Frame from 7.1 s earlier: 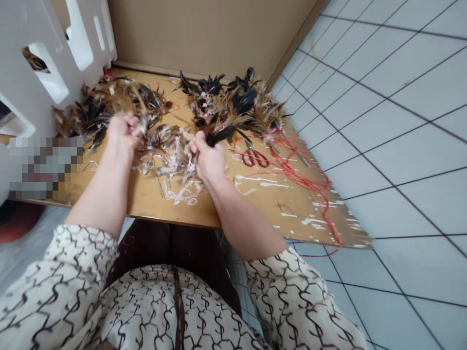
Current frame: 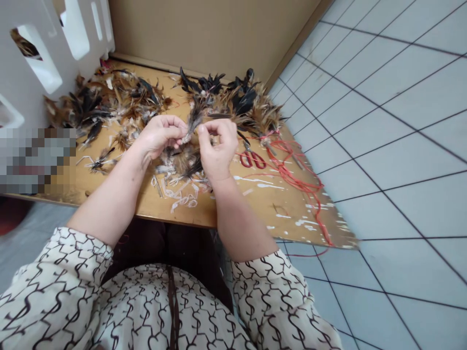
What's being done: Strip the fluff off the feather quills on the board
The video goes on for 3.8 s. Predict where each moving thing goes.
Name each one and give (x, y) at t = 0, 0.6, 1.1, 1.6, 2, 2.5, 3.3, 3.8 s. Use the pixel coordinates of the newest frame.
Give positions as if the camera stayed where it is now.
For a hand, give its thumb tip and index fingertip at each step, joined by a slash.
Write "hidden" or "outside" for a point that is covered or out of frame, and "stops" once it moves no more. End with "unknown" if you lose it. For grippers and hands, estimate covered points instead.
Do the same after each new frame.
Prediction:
brown and black feather bunch: (193, 125) (193, 125) (194, 127) (195, 130) (194, 130) (210, 123) (188, 136) (191, 139)
left hand: (187, 135)/(184, 131) (194, 135)/(182, 131) (194, 132)/(180, 130) (194, 132)/(180, 132) (188, 123)/(177, 124) (146, 111)/(134, 107) (195, 130)/(182, 131) (187, 150)/(185, 146)
right hand: (199, 124)/(199, 132) (184, 132)/(194, 137) (187, 129)/(194, 136) (189, 123)/(193, 129) (190, 120)/(193, 131) (189, 126)/(201, 135) (175, 139)/(185, 144) (185, 136)/(194, 139)

